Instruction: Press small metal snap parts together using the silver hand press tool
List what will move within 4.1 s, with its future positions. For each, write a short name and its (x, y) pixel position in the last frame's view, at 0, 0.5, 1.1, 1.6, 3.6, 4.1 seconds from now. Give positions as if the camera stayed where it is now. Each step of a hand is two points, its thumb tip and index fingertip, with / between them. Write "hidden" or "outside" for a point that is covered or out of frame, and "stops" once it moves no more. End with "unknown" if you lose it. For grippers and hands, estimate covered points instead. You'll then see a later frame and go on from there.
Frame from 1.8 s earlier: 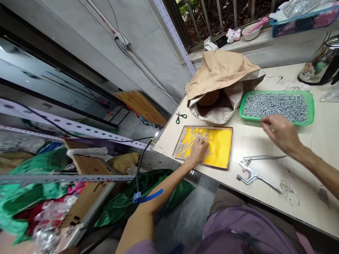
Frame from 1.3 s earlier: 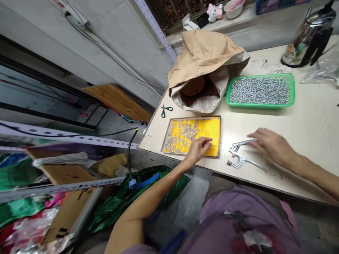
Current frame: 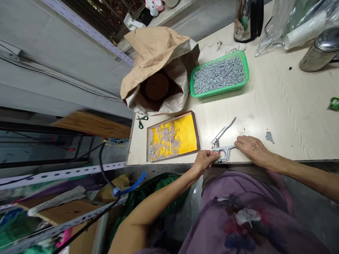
silver hand press tool: (226, 146) (226, 146) (226, 146) (230, 142) (227, 136) (227, 143)
left hand: (223, 153)/(218, 158) (222, 154)/(218, 159) (224, 153)/(219, 158) (233, 151)/(229, 139) (220, 142)/(225, 139) (175, 135)/(175, 138)
right hand: (240, 145)/(238, 150) (240, 145)/(238, 150) (237, 147)/(230, 128) (238, 144)/(236, 135) (198, 147)/(199, 150) (215, 50)/(212, 44)

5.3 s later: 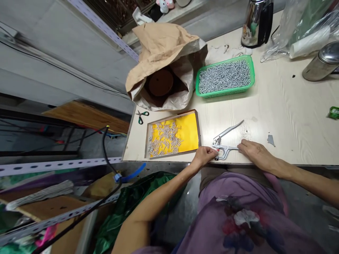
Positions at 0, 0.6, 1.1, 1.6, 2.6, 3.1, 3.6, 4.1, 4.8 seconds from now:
silver hand press tool: (227, 145) (226, 146) (227, 145) (235, 142) (226, 141) (225, 138) (221, 145) (221, 143) (224, 145)
small metal snap part: hidden hidden hidden hidden hidden hidden hidden (209, 144) (216, 153)
left hand: (218, 152)/(216, 157) (220, 153)/(217, 156) (219, 152)/(216, 155) (235, 149)/(236, 132) (242, 156)/(245, 147) (229, 159)/(229, 152) (177, 127)/(178, 129) (206, 142)/(206, 145) (216, 153)/(215, 157)
right hand: (241, 148)/(241, 154) (234, 151)/(229, 131) (234, 147)/(232, 135) (241, 147)/(238, 135) (239, 124)/(239, 126) (212, 150)/(215, 153) (220, 77)/(218, 81) (228, 141)/(229, 141) (235, 148)/(235, 152)

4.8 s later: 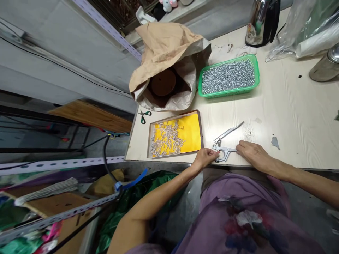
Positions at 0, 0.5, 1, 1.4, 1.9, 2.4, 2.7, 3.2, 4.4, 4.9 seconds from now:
silver hand press tool: (227, 147) (226, 147) (232, 143) (236, 141) (231, 136) (223, 143) (223, 138) (226, 144) stops
left hand: (219, 154)/(217, 158) (220, 154)/(218, 157) (232, 150)/(232, 138) (238, 144)/(237, 138) (237, 144)/(240, 134) (245, 158)/(248, 150) (206, 154)/(210, 151) (186, 139)/(188, 143) (215, 151)/(216, 154) (215, 153)/(216, 156)
right hand: (238, 150)/(238, 153) (236, 150)/(231, 129) (237, 148)/(233, 135) (242, 142)/(241, 137) (239, 139)/(238, 130) (221, 136)/(221, 137) (211, 147)/(216, 149) (223, 76)/(222, 74) (240, 147)/(237, 150) (233, 147)/(227, 128)

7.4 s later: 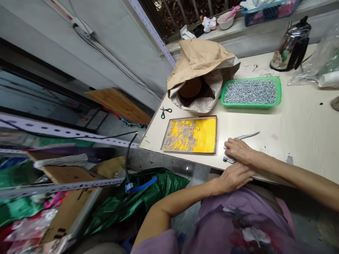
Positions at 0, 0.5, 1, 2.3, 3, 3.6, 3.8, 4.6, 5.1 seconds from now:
silver hand press tool: (236, 148) (234, 144) (230, 149) (243, 154) (241, 154) (242, 153) (243, 152) (252, 155) (242, 154)
left hand: (249, 178)/(253, 171) (194, 140)/(196, 140) (194, 139)/(194, 141) (236, 162)/(233, 165) (234, 161)/(233, 165) (234, 161)/(231, 166) (242, 160)/(240, 155) (254, 157)/(251, 156) (263, 178)/(266, 162)
right hand: (228, 153)/(230, 155) (222, 150)/(223, 152) (223, 140)/(223, 142) (260, 158)/(256, 163) (252, 162)/(245, 139) (254, 159)/(254, 148) (254, 157)/(254, 149) (257, 156)/(258, 158) (258, 140)/(257, 141)

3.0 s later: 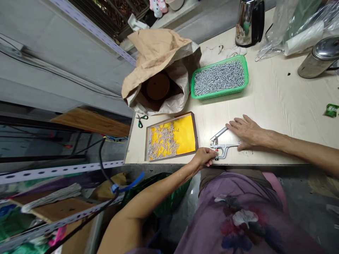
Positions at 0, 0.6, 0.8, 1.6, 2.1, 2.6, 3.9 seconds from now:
silver hand press tool: (224, 143) (224, 143) (224, 141) (234, 141) (222, 144) (219, 141) (221, 146)
left hand: (218, 153)/(217, 156) (218, 153)/(216, 158) (224, 150)/(221, 145) (235, 143)/(233, 143) (246, 162)/(246, 146) unknown
right hand: (236, 148)/(224, 128) (237, 145)/(234, 135) (236, 143)/(235, 136) (238, 142)/(239, 143) (236, 126)/(236, 127) (213, 148)/(216, 154) (234, 147)/(235, 152)

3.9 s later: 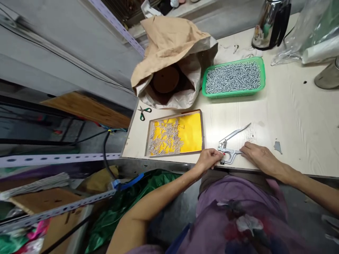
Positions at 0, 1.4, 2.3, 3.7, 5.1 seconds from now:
silver hand press tool: (231, 148) (241, 147) (241, 144) (231, 150) (233, 149)
left hand: (224, 155)/(222, 157) (240, 155)/(242, 139) (243, 151)/(246, 141) (175, 125)/(178, 127) (229, 155)/(223, 159)
right hand: (243, 151)/(243, 156) (245, 153)/(242, 139) (247, 143)/(245, 138) (239, 77)/(237, 74) (254, 154)/(246, 156)

